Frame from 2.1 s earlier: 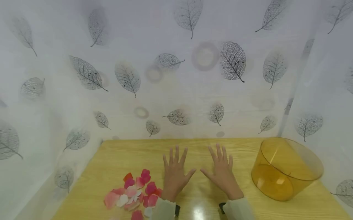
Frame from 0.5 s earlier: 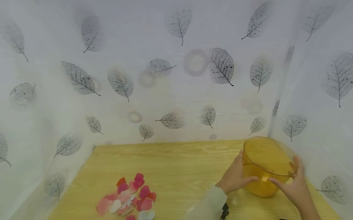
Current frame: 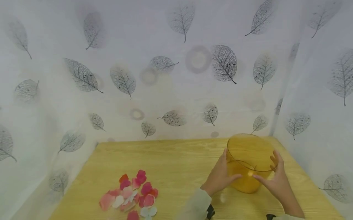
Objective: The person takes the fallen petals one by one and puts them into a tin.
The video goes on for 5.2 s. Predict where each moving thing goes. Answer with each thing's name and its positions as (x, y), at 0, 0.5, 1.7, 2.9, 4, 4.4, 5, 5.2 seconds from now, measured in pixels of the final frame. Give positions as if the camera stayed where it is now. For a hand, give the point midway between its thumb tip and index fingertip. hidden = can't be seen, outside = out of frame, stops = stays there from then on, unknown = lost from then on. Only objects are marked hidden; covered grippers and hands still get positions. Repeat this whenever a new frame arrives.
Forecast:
amber transparent round tin: (250, 163) (237, 162) stops
deep pink petal: (147, 188) (147, 188) (147, 188) (147, 186) (154, 169) (197, 148) (229, 149) (229, 158)
left hand: (234, 161) (220, 162) (214, 167) (148, 190) (157, 174) (199, 153) (231, 154) (233, 155)
right hand: (265, 163) (252, 162) (230, 170) stops

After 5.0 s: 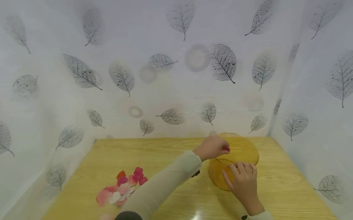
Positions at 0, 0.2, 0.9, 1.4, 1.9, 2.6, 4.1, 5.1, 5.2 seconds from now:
deep pink petal: (226, 149) (225, 157) (221, 169) stops
bright pink petal: (138, 174) (138, 174) (138, 174) (138, 174) (138, 174) (139, 172) (197, 144) (224, 145) (223, 149)
left hand: (228, 154) (229, 155) (226, 150) (170, 164) (139, 174) (140, 177) (196, 146) (222, 146) (223, 147)

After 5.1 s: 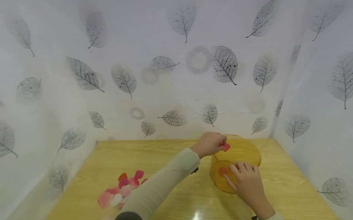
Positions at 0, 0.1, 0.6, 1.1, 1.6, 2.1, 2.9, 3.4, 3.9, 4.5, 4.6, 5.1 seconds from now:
bright pink petal: (226, 147) (225, 150) (232, 178) stops
rose pink petal: (145, 182) (145, 182) (145, 182) (145, 182) (145, 182) (145, 182) (146, 183) (147, 181) (173, 153) (216, 142) (219, 144) (225, 148)
left hand: (224, 148) (225, 148) (217, 148) (181, 157) (165, 164) (151, 178) (148, 182) (148, 179) (174, 153) (216, 141) (220, 142) (225, 145)

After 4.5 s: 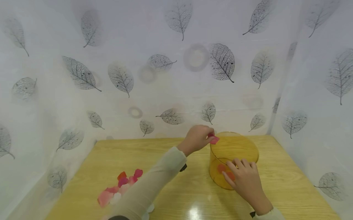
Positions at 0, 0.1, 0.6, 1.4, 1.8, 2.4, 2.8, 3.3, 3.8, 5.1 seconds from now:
rose pink petal: (213, 140) (217, 141) (223, 145) (224, 183) stops
pink petal: (146, 196) (146, 196) (146, 196) (146, 196) (146, 196) (146, 196) (146, 196) (146, 197) (146, 194) (151, 188)
left hand: (214, 139) (218, 140) (223, 143) (202, 147) (158, 154) (149, 190) (151, 195) (151, 196) (152, 190) (153, 192)

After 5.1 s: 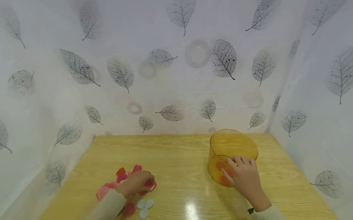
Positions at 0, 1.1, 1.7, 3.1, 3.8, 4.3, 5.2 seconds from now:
pink petal: (150, 185) (150, 184) (149, 180) (217, 170) stops
left hand: (152, 188) (151, 188) (150, 185) (229, 141) (194, 148) (159, 174) (153, 180)

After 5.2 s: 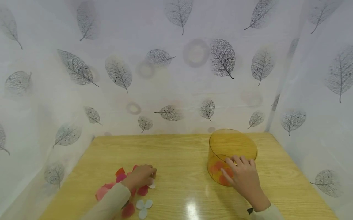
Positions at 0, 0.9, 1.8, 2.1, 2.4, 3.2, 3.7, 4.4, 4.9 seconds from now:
white petal: (151, 183) (164, 162) (223, 139) (227, 138) (225, 139) (222, 161) stops
left hand: (152, 180) (165, 160) (221, 138) (223, 136) (224, 133) (213, 139) (170, 153) (149, 183) (149, 185)

